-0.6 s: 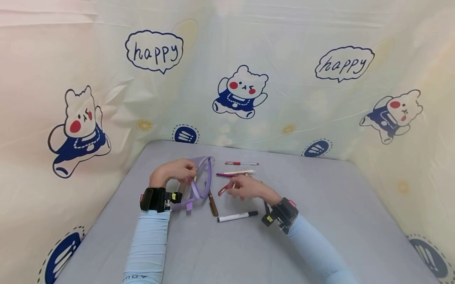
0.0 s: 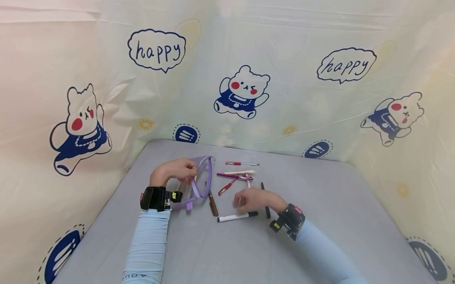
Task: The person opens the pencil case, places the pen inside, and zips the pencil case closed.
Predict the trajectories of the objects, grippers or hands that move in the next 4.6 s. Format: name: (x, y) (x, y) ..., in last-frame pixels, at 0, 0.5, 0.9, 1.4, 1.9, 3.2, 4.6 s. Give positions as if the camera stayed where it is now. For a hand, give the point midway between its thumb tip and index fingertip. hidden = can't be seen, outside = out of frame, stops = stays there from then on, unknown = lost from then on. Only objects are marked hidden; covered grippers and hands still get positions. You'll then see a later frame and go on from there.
white marker with black cap: (237, 216) (238, 217) (238, 213) (234, 200) (223, 182) (199, 177) (199, 177)
right hand: (230, 211) (234, 219) (234, 216) (229, 203) (216, 187) (202, 179) (232, 186)

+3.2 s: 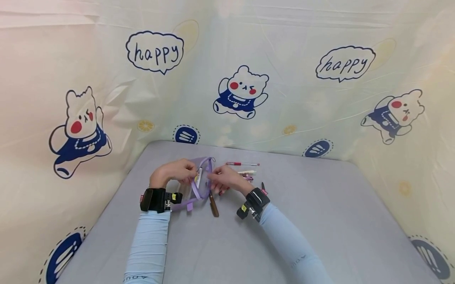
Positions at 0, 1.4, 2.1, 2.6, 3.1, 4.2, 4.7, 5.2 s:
black pen: (264, 189) (264, 189) (264, 189) (263, 202) (266, 201) (242, 182) (227, 180) (215, 179)
right hand: (202, 179) (232, 187) (251, 191) (255, 192) (255, 190) (235, 173) (221, 170) (210, 169)

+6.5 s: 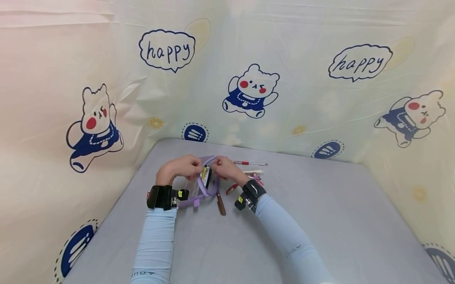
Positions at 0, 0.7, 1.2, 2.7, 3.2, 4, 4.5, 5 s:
magenta pen: (255, 178) (255, 178) (255, 178) (242, 169) (243, 170) (239, 167) (232, 169) (225, 168)
right hand: (207, 168) (218, 167) (228, 170) (235, 175) (236, 176) (231, 173) (223, 175) (216, 175)

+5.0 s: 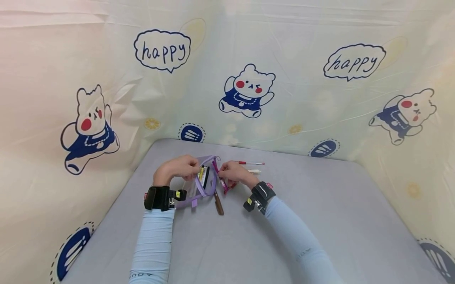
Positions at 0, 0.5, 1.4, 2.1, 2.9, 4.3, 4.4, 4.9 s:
magenta pen: (220, 176) (213, 178) (203, 173) hidden hidden hidden hidden hidden
cream white pen: (252, 171) (252, 171) (252, 171) (252, 171) (252, 171) (237, 172) stops
right hand: (213, 177) (206, 177) (201, 173) (214, 167) (226, 169) (232, 172) stops

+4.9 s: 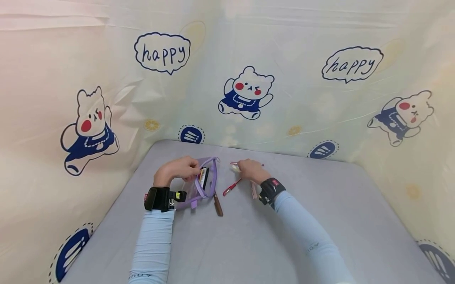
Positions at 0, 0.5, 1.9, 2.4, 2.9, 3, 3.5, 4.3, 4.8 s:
cream white pen: (238, 170) (236, 175) (212, 180) (205, 178) stops
right hand: (233, 173) (228, 171) (205, 175) (197, 170) (202, 171) (203, 170) (209, 169) (221, 168) (230, 166)

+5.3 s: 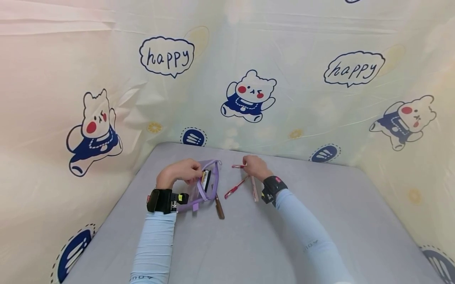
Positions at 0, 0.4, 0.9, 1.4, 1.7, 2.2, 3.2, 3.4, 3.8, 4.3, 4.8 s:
clear pen with red cap: (245, 166) (246, 167) (246, 167) (245, 166) (245, 166) (247, 165) (249, 168) (245, 169) (240, 171) (232, 176) (225, 180)
right hand: (237, 167) (242, 168) (241, 169) (241, 169) (240, 169) (242, 169) (240, 169) (238, 169) (233, 171) (225, 177) (216, 180)

